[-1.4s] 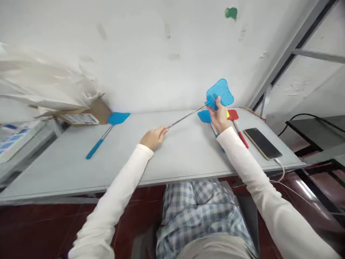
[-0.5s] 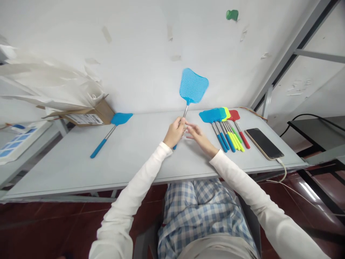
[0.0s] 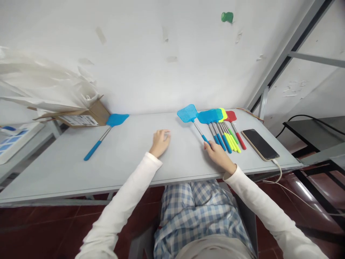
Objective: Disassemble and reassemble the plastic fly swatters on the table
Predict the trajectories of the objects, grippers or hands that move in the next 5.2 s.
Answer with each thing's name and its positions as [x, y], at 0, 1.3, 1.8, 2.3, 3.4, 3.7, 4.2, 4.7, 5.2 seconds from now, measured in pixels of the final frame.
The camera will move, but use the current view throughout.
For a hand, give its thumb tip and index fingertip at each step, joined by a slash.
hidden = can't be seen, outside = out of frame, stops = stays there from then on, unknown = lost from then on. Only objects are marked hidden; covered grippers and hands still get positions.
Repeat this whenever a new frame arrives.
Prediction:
blue fly swatter: [107, 131] [192, 125] [195, 121] [200, 117] [200, 120] [200, 116] [201, 116] [197, 119] [197, 116]
left hand: [169, 135]/[170, 132] [174, 140]/[177, 136] [189, 133]/[189, 132] [181, 139]/[178, 140] [162, 148]/[159, 152] [151, 147]/[149, 151] [154, 143]/[151, 148] [150, 145]/[147, 149] [150, 142]/[146, 145]
right hand: [205, 142]/[204, 149] [193, 131]/[193, 127] [197, 112]/[189, 119] [211, 99]/[207, 108] [227, 97]/[223, 107] [234, 92]/[229, 100] [231, 93]/[227, 103] [243, 99]/[236, 101] [242, 95]/[241, 94]

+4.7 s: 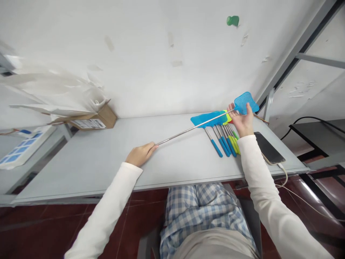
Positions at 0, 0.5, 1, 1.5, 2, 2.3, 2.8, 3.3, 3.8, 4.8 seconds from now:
blue fly swatter: [202, 124] [201, 121] [197, 123] [195, 125] [196, 123] [209, 120] [210, 116] [208, 129] [207, 123] [201, 120]
left hand: [156, 147]/[153, 151] [155, 145]/[152, 147] [176, 137]/[170, 138] [185, 135]/[181, 137] [188, 137]/[184, 139] [182, 147]/[177, 149] [179, 145]/[176, 149] [162, 160]/[160, 162] [156, 156]/[153, 159] [151, 145]/[149, 151]
right hand: [247, 103]/[240, 104] [246, 98]/[246, 97] [213, 113]/[212, 111] [201, 119]/[194, 122] [195, 118]/[193, 124] [220, 106]/[219, 111] [216, 104]/[212, 113] [239, 105]/[238, 111] [240, 99]/[235, 107] [250, 96]/[250, 94]

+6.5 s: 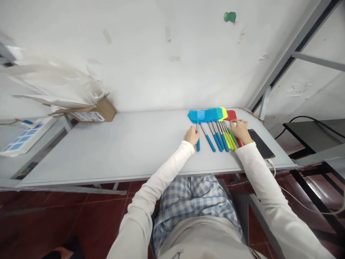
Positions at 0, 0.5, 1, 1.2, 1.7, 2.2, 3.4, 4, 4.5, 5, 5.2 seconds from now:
blue fly swatter: [204, 129] [204, 129] [195, 130] hidden hidden hidden hidden hidden hidden hidden hidden
bunch of blue and yellow fly swatters: [219, 128] [219, 128] [204, 130] [201, 131] [176, 132] [137, 133] [124, 130] stops
green fly swatter: hidden hidden hidden [213, 134] [188, 135] [150, 133] [140, 125] [140, 129] [140, 129] [151, 127] [152, 127]
red fly swatter head: [231, 115] [231, 115] [212, 117] [210, 118] [193, 119] [156, 117] [150, 117] [151, 117] [151, 117] [162, 119] [163, 119]
telescopic swatter handle with red grip: [239, 140] [229, 140] [221, 139] [222, 142] [193, 146] [151, 145] hidden [138, 143] [138, 143] hidden hidden
left hand: [198, 130]/[197, 132] [193, 132]/[195, 130] [196, 134]/[196, 126] [199, 135]/[198, 127] [175, 136]/[176, 128] [135, 133]/[137, 127] [144, 136]/[144, 130] [169, 128]/[170, 125] [148, 128]/[144, 124] [154, 129]/[151, 126] [156, 129]/[154, 126]
right hand: [231, 122]/[229, 123] [228, 121]/[232, 121] [208, 124]/[210, 124] [211, 131]/[214, 129] [186, 135]/[189, 134] unknown

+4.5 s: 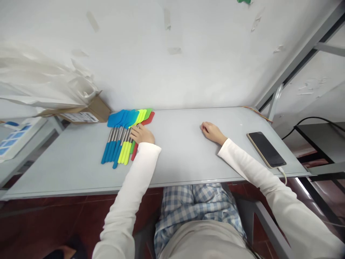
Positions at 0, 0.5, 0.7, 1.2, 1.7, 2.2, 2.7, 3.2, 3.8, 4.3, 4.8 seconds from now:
green fly swatter: [137, 131] [150, 129] [151, 129] [147, 130] [153, 127] stops
red fly swatter head: [149, 118] [162, 120] [163, 120] [158, 121] [171, 117] [204, 117] [206, 123] [205, 123] [210, 122] [214, 118] [217, 114]
telescopic swatter handle with red grip: [135, 148] hidden hidden hidden [147, 146] [172, 134] [172, 132] [171, 133] [174, 135] [174, 140] [193, 145]
left hand: [147, 130]/[142, 126] [153, 132]/[150, 128] [155, 130]/[153, 128] [154, 131]/[147, 130] [161, 129]/[159, 129] [190, 126]/[190, 124] [187, 131]/[191, 129] [185, 131]/[190, 131] [189, 133]/[193, 133] [196, 131]/[196, 133] [205, 135]/[205, 140]
right hand: [204, 129]/[202, 131] [204, 129]/[201, 131] [204, 130]/[201, 131] [204, 130]/[202, 131] [204, 130]/[201, 131] [207, 118]/[211, 110] [209, 121]/[208, 119] [209, 122]/[210, 122] [208, 124]/[209, 123] [213, 119]/[214, 119] [230, 92]/[217, 101]

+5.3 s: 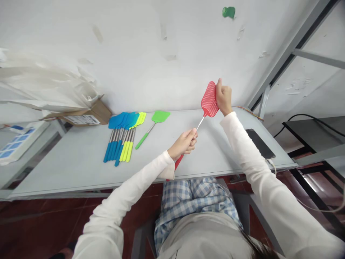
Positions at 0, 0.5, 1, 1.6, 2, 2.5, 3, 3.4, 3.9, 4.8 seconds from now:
red fly swatter head: [211, 99] [201, 115] [207, 114] [208, 120] [208, 125] [208, 121] [208, 122] [209, 118] [209, 115] [237, 92]
telescopic swatter handle with red grip: [186, 147] [184, 153] [176, 137] [177, 139] [174, 139] [175, 140] [178, 144] [180, 141] [180, 137] [179, 129]
left hand: [202, 127]/[194, 138] [189, 120]/[196, 131] [195, 126]/[196, 126] [195, 130]/[195, 131] [193, 132]/[194, 131] [194, 131]/[196, 131] [195, 135]/[197, 136] [193, 134]/[194, 135] [198, 118]/[200, 130] [189, 121]/[185, 131]
right hand: [218, 77]/[210, 90] [202, 96]/[200, 107] [211, 95]/[211, 107] [218, 94]/[205, 105] [209, 125]/[211, 127] [208, 115]/[213, 116] [212, 97]/[212, 112] [215, 90]/[207, 100] [221, 87]/[213, 98] [270, 48]/[246, 76]

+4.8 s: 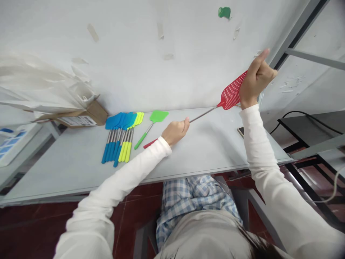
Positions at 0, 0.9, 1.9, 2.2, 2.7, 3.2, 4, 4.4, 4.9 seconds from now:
red fly swatter head: [234, 91] [236, 101] [206, 117] [221, 107] [256, 87] [215, 113] stops
telescopic swatter handle with red grip: [178, 128] [182, 131] [180, 139] [195, 136] [179, 150] [180, 134] [195, 131] [186, 137] [187, 139]
left hand: [188, 120]/[184, 130] [173, 140]/[173, 139] [199, 131]/[199, 131] [198, 136]/[196, 143] [174, 153]/[169, 162] [184, 127]/[186, 132] [197, 130]/[196, 136] [190, 123]/[189, 130] [189, 122]/[189, 130]
right hand: [265, 49]/[242, 76] [254, 74]/[248, 91] [212, 100]/[209, 109] [229, 87]/[223, 99] [279, 59]/[270, 73] [206, 108]/[208, 109] [209, 92]/[212, 100] [187, 109]/[188, 115] [187, 115]/[187, 121]

